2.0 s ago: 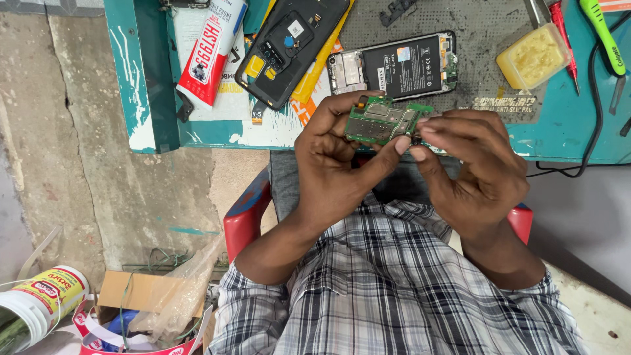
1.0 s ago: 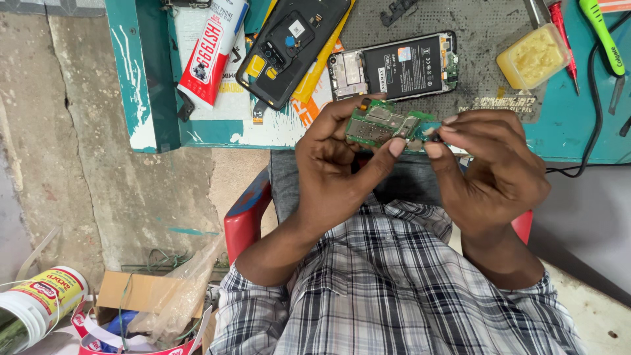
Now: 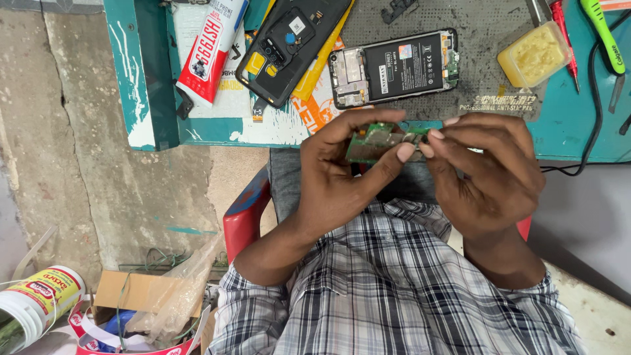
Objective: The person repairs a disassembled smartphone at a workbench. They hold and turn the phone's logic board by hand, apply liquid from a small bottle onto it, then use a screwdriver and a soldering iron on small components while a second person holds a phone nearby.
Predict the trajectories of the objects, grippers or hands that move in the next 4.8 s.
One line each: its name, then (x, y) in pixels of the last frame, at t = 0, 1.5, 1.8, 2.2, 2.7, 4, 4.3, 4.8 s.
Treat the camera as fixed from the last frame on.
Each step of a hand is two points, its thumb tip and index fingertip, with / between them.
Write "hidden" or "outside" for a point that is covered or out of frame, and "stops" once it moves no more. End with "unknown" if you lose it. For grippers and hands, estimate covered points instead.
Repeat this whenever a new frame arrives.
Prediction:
green phone logic board: (383, 143) (394, 209) (385, 199) (388, 198) (394, 203) (398, 154) (387, 142) (387, 128)
small black camera module: hidden hidden hidden hidden hidden (441, 141) (440, 135) (449, 131)
small camera module with orange flex connector: (363, 130) hidden hidden hidden hidden (366, 145) (357, 138) hidden
left hand: (403, 152)/(394, 125) (413, 210)/(389, 174) (414, 206)/(372, 153) (413, 203)/(346, 132) (408, 212)/(327, 137) (409, 168)/(367, 69) (399, 158)/(363, 83) (379, 139)/(379, 121)
right hand: (419, 141)/(430, 135) (425, 195)/(443, 185) (419, 193)/(433, 182) (421, 194)/(437, 181) (425, 206)/(464, 184) (441, 144)/(453, 138) (437, 137)/(449, 129) (444, 138)/(459, 123)

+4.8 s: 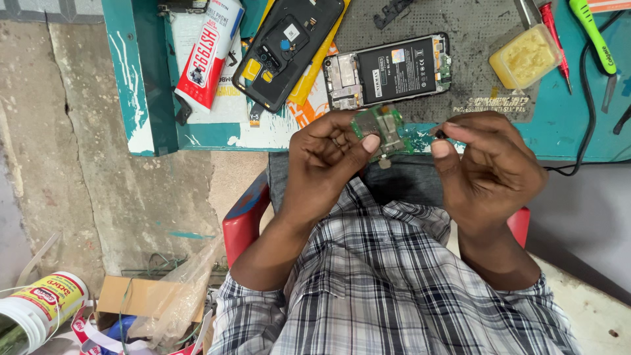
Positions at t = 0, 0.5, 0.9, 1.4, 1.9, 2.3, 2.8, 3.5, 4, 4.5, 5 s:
green phone logic board: (381, 131) (393, 148) (388, 140) (379, 121) (366, 127) (369, 109) (365, 111) (384, 132) (381, 136) (376, 138) (368, 138)
small black camera module: (440, 133) (417, 138) hidden hidden hidden hidden hidden hidden hidden hidden (392, 131)
small camera module with orange flex connector: hidden hidden hidden hidden hidden (380, 99) (396, 74) stops
left hand: (373, 142)/(372, 124) (386, 154)/(386, 141) (383, 144)/(382, 131) (382, 133)/(381, 113) (374, 132)/(370, 117) (369, 110)/(369, 105) (365, 112)/(367, 104) (378, 126)/(384, 111) (383, 131)/(389, 112) (387, 136)/(388, 119) (384, 132)/(385, 123)
right hand: (435, 139)/(449, 125) (414, 143)/(430, 130) (442, 124)/(443, 121) (397, 121)/(401, 108) (386, 125)/(393, 112) (389, 103)/(398, 93) (420, 78)/(416, 72) (399, 122)/(408, 110) (395, 126)/(403, 113) (393, 134)/(400, 118) (392, 137)/(402, 123)

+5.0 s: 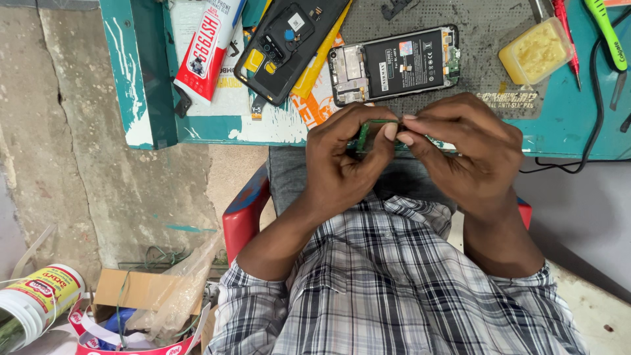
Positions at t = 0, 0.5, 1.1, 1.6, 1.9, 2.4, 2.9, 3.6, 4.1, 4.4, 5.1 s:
green phone logic board: (376, 133) (389, 140) (369, 119) (374, 113) (366, 111) (360, 88) (365, 103) (383, 112) (356, 95) (351, 85) (373, 108)
small black camera module: (401, 126) (403, 117) (381, 100) (365, 89) (357, 80) (344, 65) (344, 77) hidden hidden hidden hidden
small camera module with orange flex connector: (405, 68) (405, 68) (405, 68) (407, 67) (407, 68) (437, 75) (437, 89) (441, 90) (440, 95) (419, 112) (434, 107)
left hand: (392, 127)/(393, 118) (385, 123)/(396, 108) (359, 104)/(364, 90) (358, 104)/(362, 88) (346, 99)/(353, 86) (354, 98)/(346, 70) (338, 90)/(348, 81) (378, 136)/(378, 138) (354, 106)/(337, 103) (357, 99)/(342, 90) (368, 131)/(365, 136)
right hand: (401, 133)/(412, 118) (406, 122)/(415, 106) (436, 72)/(440, 63) (413, 77)/(417, 63) (419, 77)/(418, 68) (440, 77)/(446, 73) (443, 96)/(452, 83) (447, 97)/(455, 88) (446, 100)/(451, 96) (426, 120)/(435, 111) (438, 109)/(447, 104)

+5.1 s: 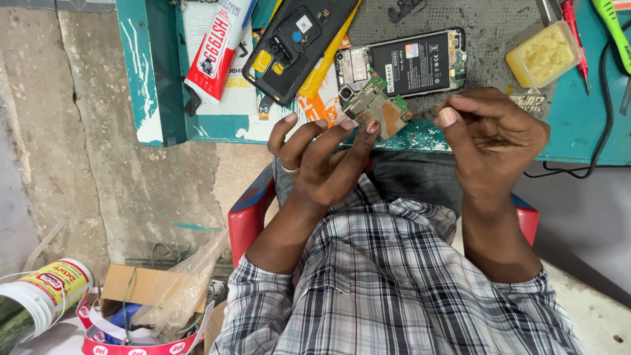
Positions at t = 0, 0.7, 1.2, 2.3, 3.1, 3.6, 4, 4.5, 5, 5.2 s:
green phone logic board: (378, 108) (372, 109) (357, 104) (355, 102) (350, 99) (351, 99) (357, 98) (365, 116) (378, 121) (378, 124)
small camera module with orange flex connector: (439, 108) (470, 91) (434, 112) (435, 111) (433, 111) (436, 109) (431, 119) (417, 122) (408, 124) (410, 124)
left hand: (373, 131)/(370, 136) (367, 132)/(364, 139) (351, 122)/(350, 124) (354, 122)/(348, 132) (351, 120)/(345, 130) (350, 112)/(334, 118) (355, 105)/(344, 113) (382, 125)/(352, 126) (391, 133)/(362, 102) (391, 129)/(373, 111)
right hand: (443, 110)/(452, 106) (474, 99)/(484, 95) (434, 115)/(441, 115) (435, 114)/(441, 112) (434, 115)/(440, 113) (438, 112)/(444, 110) (435, 125)/(443, 122) (420, 128)/(427, 123) stops

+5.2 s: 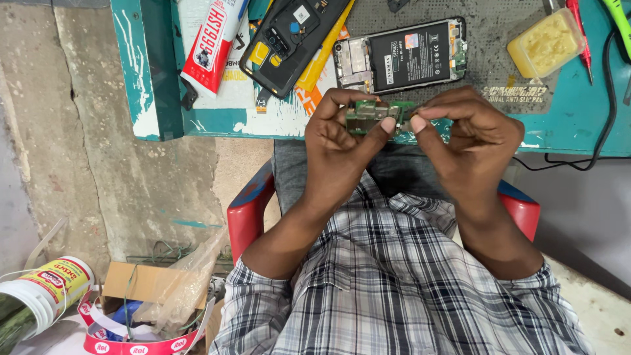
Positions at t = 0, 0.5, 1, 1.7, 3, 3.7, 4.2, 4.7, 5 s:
green phone logic board: (378, 116) (379, 116) (384, 122) (382, 124) (375, 124) (375, 106) (418, 91) stops
left hand: (391, 121)/(372, 102) (393, 125)/(382, 94) (397, 126)/(391, 105) (398, 130)/(387, 110) (389, 126)/(366, 93) (385, 114)/(361, 73) (375, 120)/(362, 83) (375, 109)/(367, 78) (375, 109)/(370, 78)
right hand: (416, 119)/(424, 114) (413, 125)/(423, 116) (414, 126)/(423, 118) (410, 131)/(419, 123) (422, 124)/(421, 113) (394, 130)/(413, 115) (414, 103)/(439, 75) (418, 103)/(440, 65) (419, 104)/(440, 67)

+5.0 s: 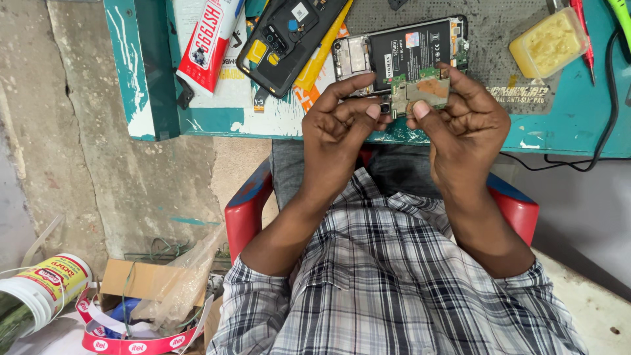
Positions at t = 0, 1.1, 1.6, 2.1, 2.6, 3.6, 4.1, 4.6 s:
green phone logic board: (418, 93) (405, 104) (403, 106) (393, 93) (346, 69) (349, 65) (348, 64) (379, 95)
left hand: (374, 109)/(369, 77) (382, 112)/(366, 86) (381, 116)/(362, 82) (374, 120)/(367, 93) (340, 99)/(337, 89) (332, 89)/(332, 69) (338, 91)/(335, 77) (359, 118)/(361, 104)
right hand: (419, 104)/(440, 66) (405, 116)/(426, 78) (402, 120)/(424, 80) (404, 102)/(425, 62) (419, 89)/(432, 59) (417, 93)/(429, 63) (414, 93)/(428, 64) (396, 113)/(398, 92)

